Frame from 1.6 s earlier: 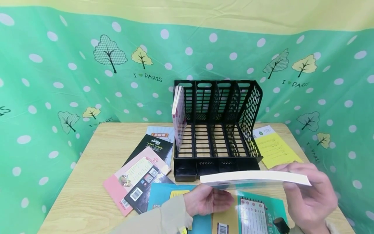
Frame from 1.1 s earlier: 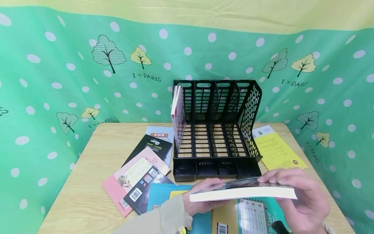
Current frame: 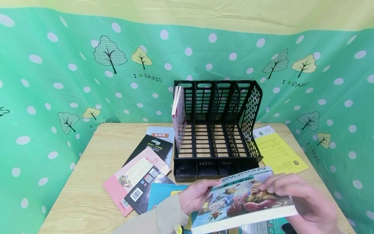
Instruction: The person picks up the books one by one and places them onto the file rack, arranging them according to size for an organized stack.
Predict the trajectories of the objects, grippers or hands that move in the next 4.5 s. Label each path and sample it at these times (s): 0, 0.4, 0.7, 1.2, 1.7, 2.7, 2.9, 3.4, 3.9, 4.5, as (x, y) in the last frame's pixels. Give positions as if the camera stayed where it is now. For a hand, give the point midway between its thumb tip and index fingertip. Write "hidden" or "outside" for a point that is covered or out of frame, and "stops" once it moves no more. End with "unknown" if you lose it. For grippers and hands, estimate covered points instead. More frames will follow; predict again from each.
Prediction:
blue illustrated fairy-tale book: (244, 200) (248, 196) (245, 193) (239, 186) (231, 176) (219, 163) (218, 160) (207, 153) (196, 147) (185, 139)
left hand: (224, 183) (216, 173) (210, 165) (201, 154) (193, 144) (182, 131) (179, 128) (171, 124) (162, 121) (155, 116)
right hand: (277, 202) (290, 208) (293, 211) (289, 209) (271, 202) (261, 185) (261, 182) (273, 169) (283, 162) (291, 158)

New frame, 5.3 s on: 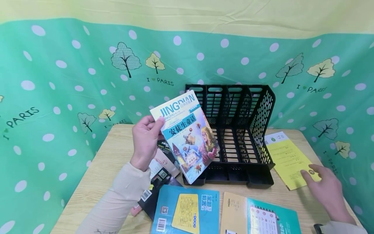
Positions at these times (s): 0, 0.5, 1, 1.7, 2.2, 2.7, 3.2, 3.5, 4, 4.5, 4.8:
blue illustrated fairy-tale book: (186, 135) (183, 134) (181, 131) (181, 128) (182, 126) (186, 125) (189, 124) (191, 122) (192, 120) (197, 117) (198, 118)
left hand: (160, 117) (159, 118) (159, 115) (162, 114) (168, 113) (174, 114) (177, 112) (180, 110) (182, 109) (188, 114) (192, 116)
right hand: (308, 170) (307, 168) (308, 167) (307, 168) (305, 167) (304, 168) (302, 168) (300, 169) (297, 171) stops

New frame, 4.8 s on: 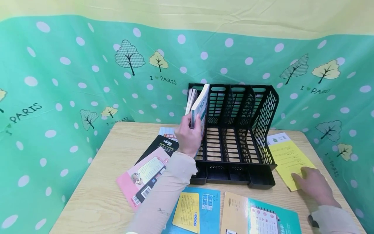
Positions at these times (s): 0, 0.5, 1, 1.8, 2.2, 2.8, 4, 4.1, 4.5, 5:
blue illustrated fairy-tale book: (201, 117) (201, 118) (198, 119) (199, 120) (197, 119) (193, 121) stops
left hand: (195, 115) (194, 115) (192, 117) (194, 120) (192, 124) (184, 134) (177, 146) (177, 147) (178, 151) (180, 153)

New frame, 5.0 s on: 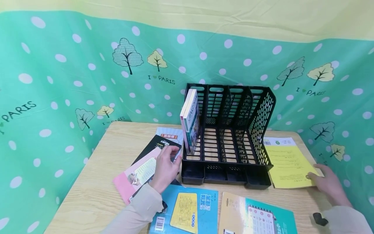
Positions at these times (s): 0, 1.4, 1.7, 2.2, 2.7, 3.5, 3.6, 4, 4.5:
yellow book with lion picture: (289, 163) (301, 153) (301, 151) (302, 150) (297, 152) (284, 155) (282, 155) (277, 157) (271, 158)
left hand: (178, 153) (187, 153) (193, 153) (210, 156) (234, 164) (251, 176) stops
right hand: (314, 169) (330, 154) (333, 150) (341, 149) (339, 150) (321, 153) (320, 153) (314, 154) (310, 154)

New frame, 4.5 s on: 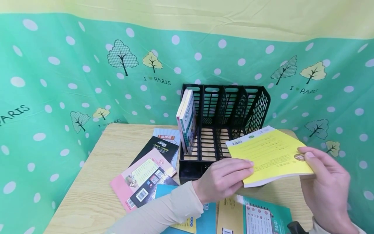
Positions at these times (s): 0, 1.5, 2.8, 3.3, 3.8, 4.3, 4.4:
yellow book with lion picture: (266, 156) (256, 153) (246, 141) (223, 136) (199, 126) (186, 123) (185, 123)
left hand: (248, 176) (235, 163) (216, 144) (195, 139) (168, 128) (158, 123) (158, 123)
right hand: (304, 151) (294, 156) (288, 158) (284, 164) (284, 167) (285, 172) (285, 173)

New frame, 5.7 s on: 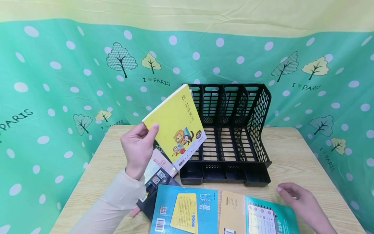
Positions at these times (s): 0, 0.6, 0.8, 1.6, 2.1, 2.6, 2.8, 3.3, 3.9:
yellow book with lion picture: (176, 126) (176, 126) (177, 126) (189, 121) (194, 119) (194, 120) (193, 121) (193, 121) (195, 118)
left hand: (154, 125) (157, 121) (160, 116) (180, 104) (186, 111) (186, 117) (188, 116) (186, 115) (188, 118)
right hand: (278, 188) (276, 193) (276, 193) (277, 195) (277, 196) (277, 196) (277, 197) (279, 198) (279, 199)

